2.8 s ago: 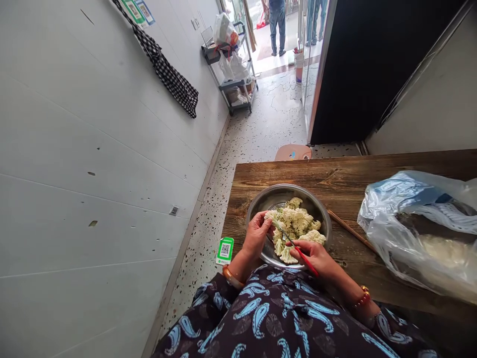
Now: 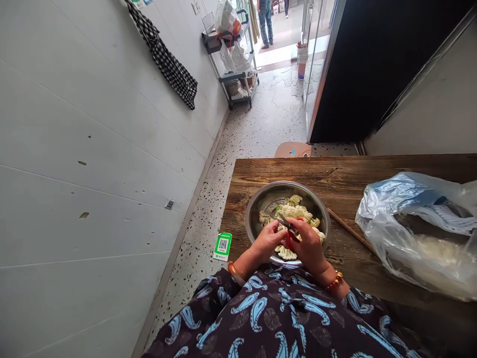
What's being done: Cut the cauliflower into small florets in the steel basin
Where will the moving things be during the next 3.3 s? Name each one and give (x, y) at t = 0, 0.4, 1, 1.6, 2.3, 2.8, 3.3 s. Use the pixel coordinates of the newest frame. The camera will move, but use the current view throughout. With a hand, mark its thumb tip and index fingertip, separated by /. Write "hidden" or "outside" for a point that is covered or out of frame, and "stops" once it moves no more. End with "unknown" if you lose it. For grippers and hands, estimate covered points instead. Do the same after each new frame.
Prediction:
red-handled scissors: (288, 229) (301, 228) (319, 226) (324, 233) (319, 233) (300, 223) (294, 228)
small cauliflower piece: (282, 228) (292, 225) (274, 223) hidden hidden hidden hidden
small cauliflower piece: hidden hidden hidden hidden (267, 219) (278, 228) (282, 222)
left hand: (292, 231)/(293, 225) (285, 236)/(289, 224) (274, 220)/(272, 218) (268, 203)/(268, 196) (265, 224)/(266, 219) (273, 222)/(279, 224) (287, 227)/(282, 228)

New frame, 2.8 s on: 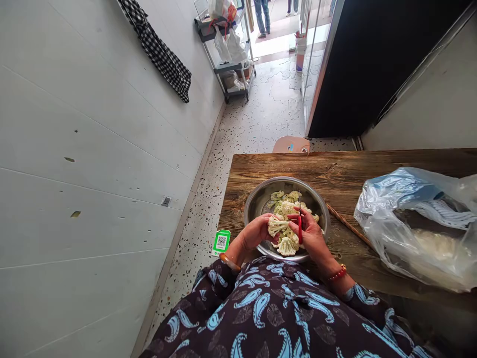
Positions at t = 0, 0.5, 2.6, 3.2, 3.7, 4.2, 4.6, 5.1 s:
red-handled scissors: (300, 221) (294, 225) (321, 223) (322, 225) (323, 227) (326, 227) (328, 227) (327, 217)
left hand: (273, 220)/(278, 221) (287, 225)/(282, 226) (296, 200)/(297, 200) (298, 203)/(299, 205) (298, 205)/(300, 204) (301, 204)/(302, 202) (300, 191)/(300, 185) (299, 208)/(296, 201)
right hand: (289, 223)/(293, 209) (284, 228)/(286, 217) (313, 223)/(317, 218) (316, 227)/(317, 221) (317, 226)/(316, 223) unknown

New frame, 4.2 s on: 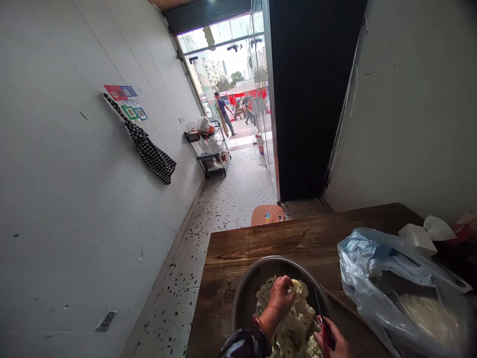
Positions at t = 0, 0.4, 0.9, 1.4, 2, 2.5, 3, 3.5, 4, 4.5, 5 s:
red-handled scissors: (326, 328) (328, 328) (320, 313) (319, 324) outside outside outside outside outside stops
cauliflower piece with stalk: (297, 288) (291, 278) (291, 297) (294, 326) (298, 338) (300, 351) (299, 351) (292, 323) (291, 330) stops
left hand: (293, 294)/(293, 290) (285, 279)/(285, 270) (287, 307)/(284, 295) (297, 336)/(293, 319) (304, 337)/(295, 332) (309, 350)/(302, 347) (312, 353)/(303, 349) (294, 330)/(291, 306) (287, 317)/(288, 310) (287, 315)/(287, 316) (287, 311)/(285, 315)

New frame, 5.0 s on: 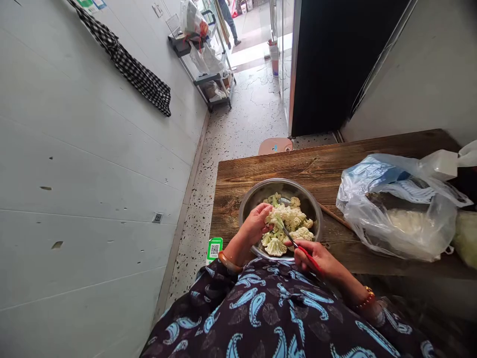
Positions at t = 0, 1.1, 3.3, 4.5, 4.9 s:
red-handled scissors: (299, 248) (300, 245) (295, 246) (299, 224) (299, 224)
left hand: (275, 207)/(274, 211) (275, 208)/(274, 212) (278, 224)/(277, 211) (283, 224)/(280, 219) (287, 229)/(287, 225)
right hand: (291, 248)/(285, 249) (292, 246)/(285, 248) (286, 248)/(286, 248) (290, 228)/(293, 214) (290, 229)/(295, 213)

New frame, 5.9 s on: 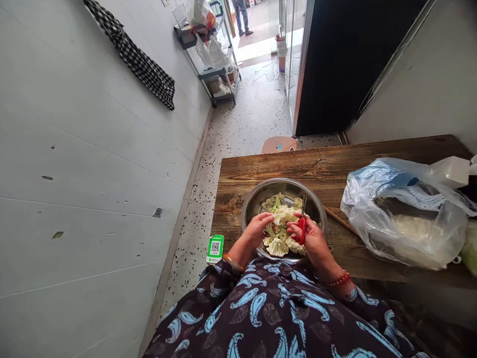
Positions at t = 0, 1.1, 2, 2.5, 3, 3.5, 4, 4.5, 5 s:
red-handled scissors: (303, 221) (321, 238) (316, 226) (311, 222) (317, 218) (309, 225) (308, 224) (304, 222) (304, 221)
large cauliflower piece with green stalk: hidden (290, 213) (279, 209) (288, 221) (298, 223) (291, 210) (295, 211) (292, 210) (291, 211)
left hand: (276, 217)/(275, 219) (280, 201)/(281, 200) (272, 204)/(275, 196) (282, 216)/(289, 206) (289, 229)/(292, 221) (290, 215)/(287, 220) (297, 222)/(295, 227) (295, 213)/(290, 224) unknown
right hand: (291, 224)/(294, 216) (309, 236)/(312, 230) (305, 226)/(309, 218) (301, 224)/(300, 213) (305, 220)/(310, 208) (300, 224)/(302, 218) (300, 219)/(298, 219) (293, 221)/(295, 216) (292, 223)/(299, 216)

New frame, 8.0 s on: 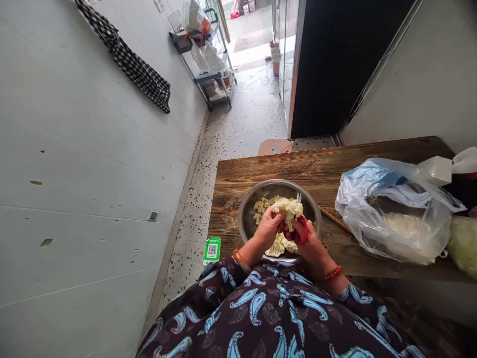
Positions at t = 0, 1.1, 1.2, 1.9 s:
left hand: (287, 211)/(284, 213) (280, 214)/(273, 209) (281, 213)/(274, 208) (277, 220)/(277, 220)

